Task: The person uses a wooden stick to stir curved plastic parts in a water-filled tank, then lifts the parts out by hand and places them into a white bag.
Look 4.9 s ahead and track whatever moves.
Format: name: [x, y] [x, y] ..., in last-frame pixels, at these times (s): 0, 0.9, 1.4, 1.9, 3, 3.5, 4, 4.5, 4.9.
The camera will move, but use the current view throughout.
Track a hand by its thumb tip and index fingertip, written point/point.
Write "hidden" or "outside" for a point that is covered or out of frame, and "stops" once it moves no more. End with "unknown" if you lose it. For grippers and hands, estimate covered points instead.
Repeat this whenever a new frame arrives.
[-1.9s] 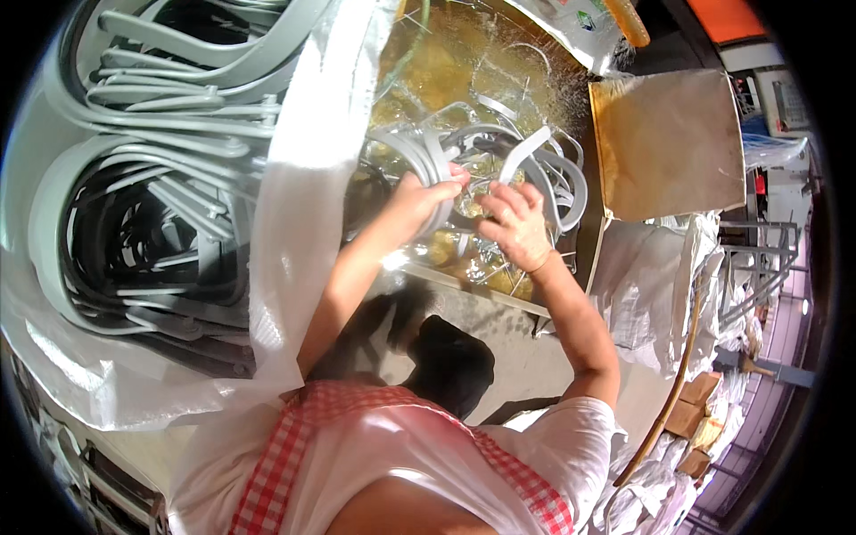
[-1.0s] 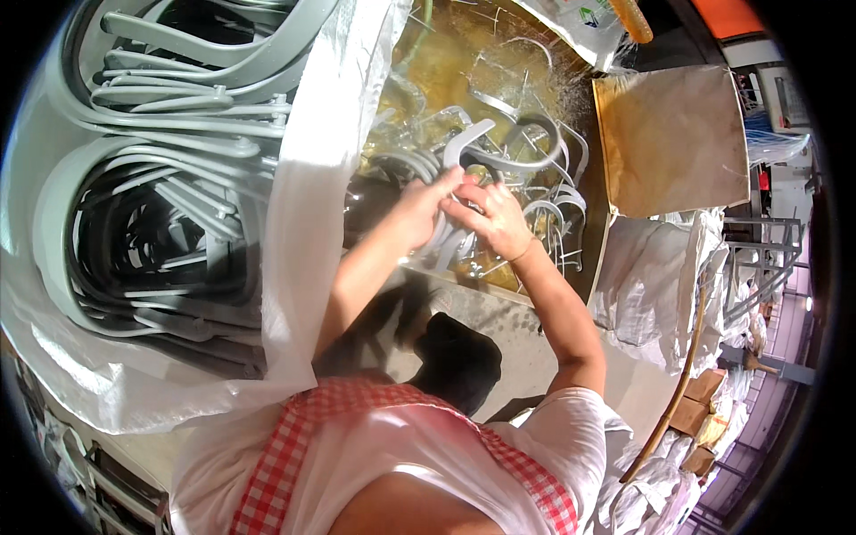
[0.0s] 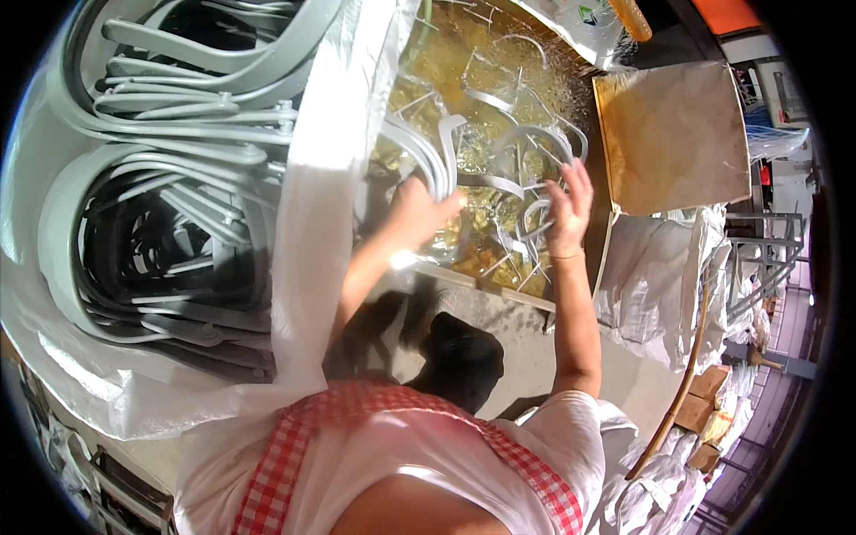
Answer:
stack of curved gray plastic handles: [423, 155] [482, 230] [505, 142] [453, 103] hidden [192, 216] [177, 225] stops
left hand: [461, 200]/[453, 195] [479, 287]/[510, 259] [467, 197]/[441, 155] [423, 168]/[406, 144] unknown
right hand: [550, 190]/[553, 182] [477, 194]/[468, 166] [520, 180]/[521, 179] [504, 223]/[513, 219] [361, 227]/[389, 165] [332, 270]/[327, 226] [453, 230]/[463, 214] [450, 233]/[469, 192] [462, 222]/[466, 213]

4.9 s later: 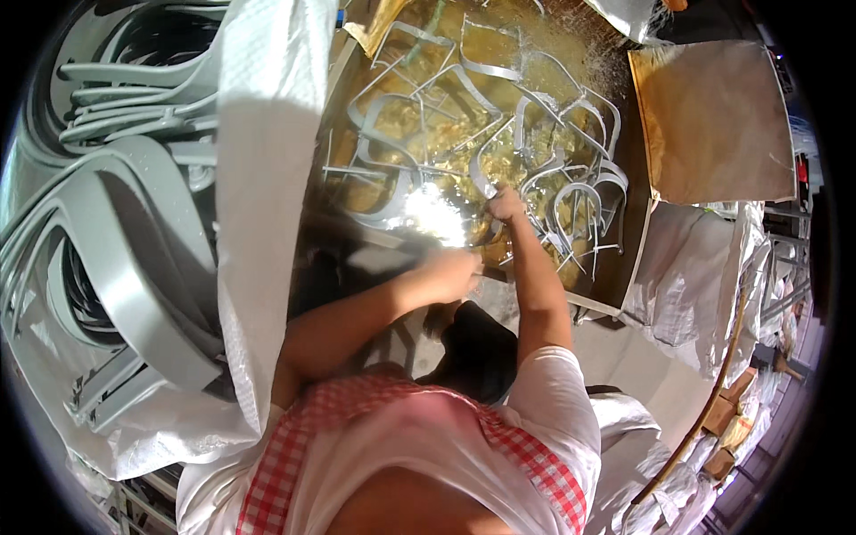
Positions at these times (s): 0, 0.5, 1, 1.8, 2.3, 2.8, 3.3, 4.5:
stack of curved gray plastic handles: hidden [495, 184] [463, 174] [433, 175] [449, 151] [438, 171] [454, 184] [448, 191]
left hand: [475, 279]/[472, 266] [512, 224]/[500, 185] [461, 198]/[479, 187] [462, 205]/[461, 202] [470, 205]/[468, 189] [472, 215]/[470, 207] [448, 152]/[474, 151] [490, 204]/[488, 191]
right hand: [486, 203]/[491, 193] [509, 189]/[503, 178] [488, 202]/[488, 196] [495, 126]/[504, 139] [561, 139]/[560, 147] [577, 156]/[596, 138] [500, 238]/[493, 222] [554, 177]/[548, 162]

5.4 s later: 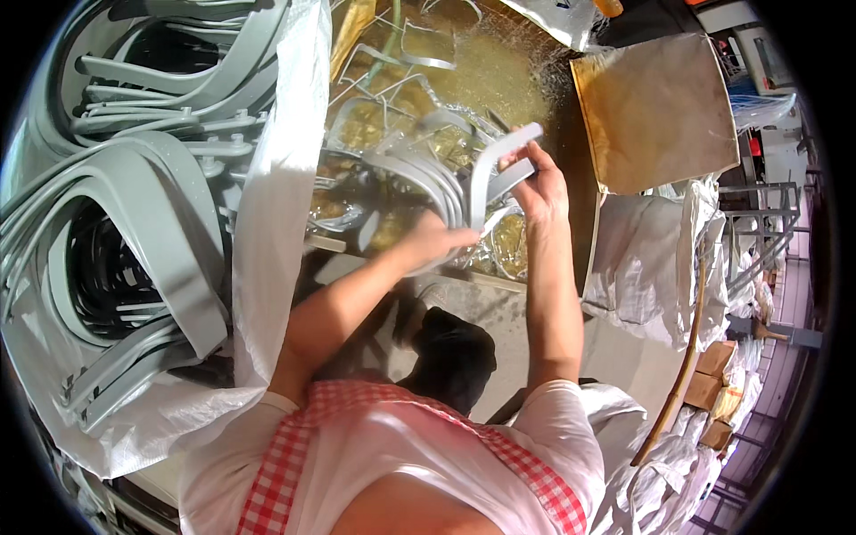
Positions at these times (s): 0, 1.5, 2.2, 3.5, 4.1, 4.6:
stack of curved gray plastic handles: [431, 185] [404, 192] [435, 232] [417, 111] [384, 127] [503, 183]
left hand: [471, 233]/[473, 222] [429, 190]/[437, 183] [440, 246]/[477, 234] [401, 168]/[400, 160] [369, 167]/[361, 157] [457, 218]/[415, 148]
right hand: [537, 145]/[527, 136] [459, 209]/[448, 167] [451, 207]/[440, 174] [534, 188]/[487, 160] [575, 193]/[574, 179] [578, 252]/[602, 205]

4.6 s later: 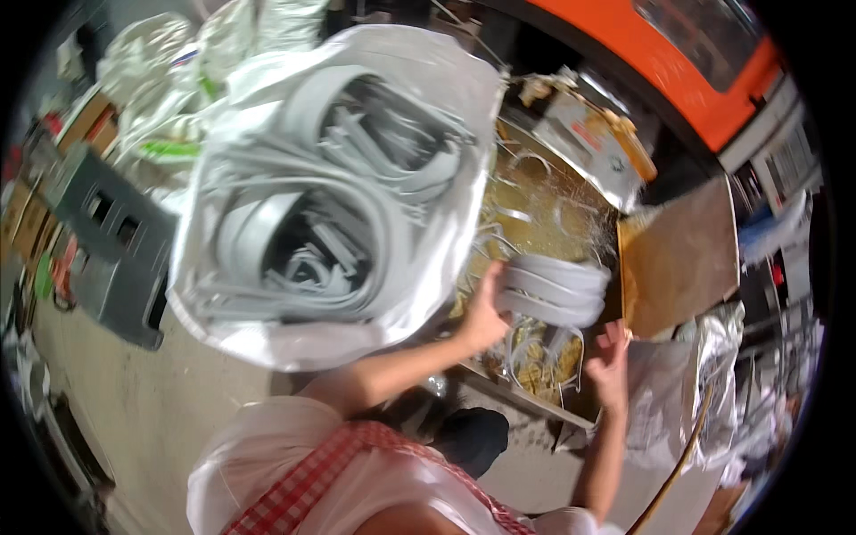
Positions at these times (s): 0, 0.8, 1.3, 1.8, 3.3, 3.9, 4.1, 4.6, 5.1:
stack of curved gray plastic handles: [551, 292] [572, 132] [295, 220] [322, 225] stops
stack of curved gray plastic handles: hidden hidden hidden hidden [456, 288] [469, 317] [475, 289] [503, 305] [495, 305]
left hand: [518, 315]/[502, 262] [214, 211]/[197, 163] [152, 214]/[150, 188] [481, 371]/[484, 365] [469, 278]/[471, 284] [479, 294]/[481, 291] [485, 296]/[485, 286] [498, 339]/[503, 323] [497, 322]/[507, 316]
right hand: [599, 355]/[622, 323] [505, 146]/[508, 118] [369, 182]/[397, 113] [541, 353]/[546, 343] [509, 326]/[510, 316] [522, 333]/[536, 330] [529, 330]/[535, 320] [538, 325]/[534, 309] [534, 311]/[518, 321]

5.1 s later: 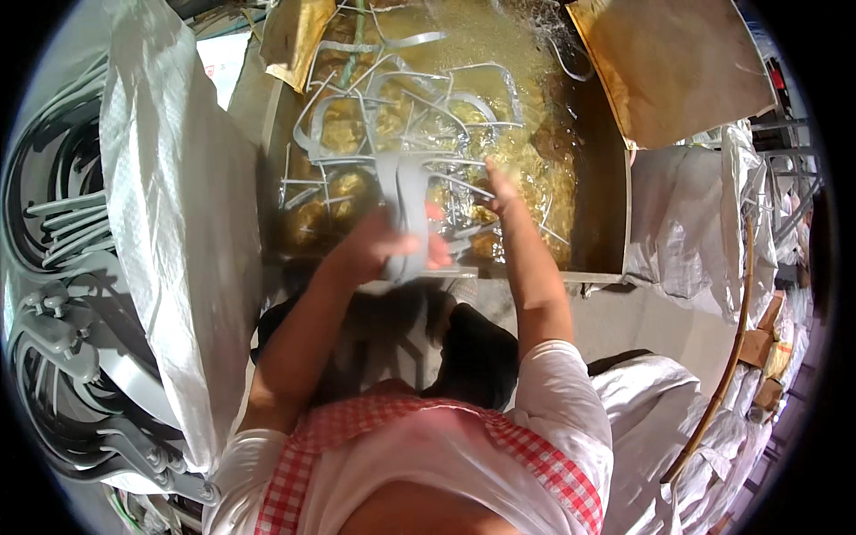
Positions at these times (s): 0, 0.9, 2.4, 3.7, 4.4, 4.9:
stack of curved gray plastic handles: [404, 211] [350, 155] [363, 192] [428, 227] [412, 224] [431, 209]
left hand: [414, 244]/[434, 211] [400, 197]/[391, 161] [373, 178]/[386, 143] [451, 279]/[472, 251] [422, 265]/[462, 217] [379, 184]/[394, 162]
right hand: [489, 154]/[475, 169] [486, 181]/[486, 153] [448, 215]/[439, 210] [442, 179]/[412, 155] [425, 167]/[410, 130] [449, 151]/[437, 129]

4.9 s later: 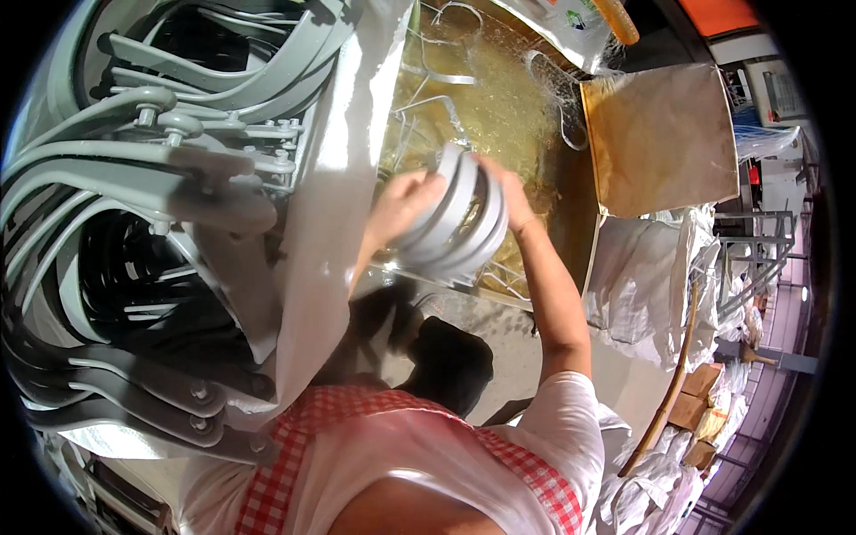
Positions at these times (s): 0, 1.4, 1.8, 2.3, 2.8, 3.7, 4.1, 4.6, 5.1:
stack of curved gray plastic handles: [455, 221] [458, 123] [441, 137] [485, 167] [487, 165] [426, 184] [437, 191] [452, 215] [699, 213]
single curved gray plastic handle: hidden hidden hidden [495, 180] [503, 209] [624, 272] [658, 291] hidden hidden
left hand: [437, 186]/[439, 174] [426, 190]/[412, 165] [409, 187]/[396, 154] [438, 212]/[429, 169] [470, 229]/[459, 190] [430, 191]/[434, 205] [440, 211]/[438, 222] [455, 262]/[449, 265] [681, 266]/[662, 269]
right hand: [475, 180]/[470, 159] [467, 211]/[471, 197] [474, 227]/[481, 202] [532, 199]/[550, 186] [540, 194]/[548, 199] [589, 291]/[595, 296] [638, 302]/[639, 308] [671, 212]/[681, 223] [672, 267]/[684, 237]

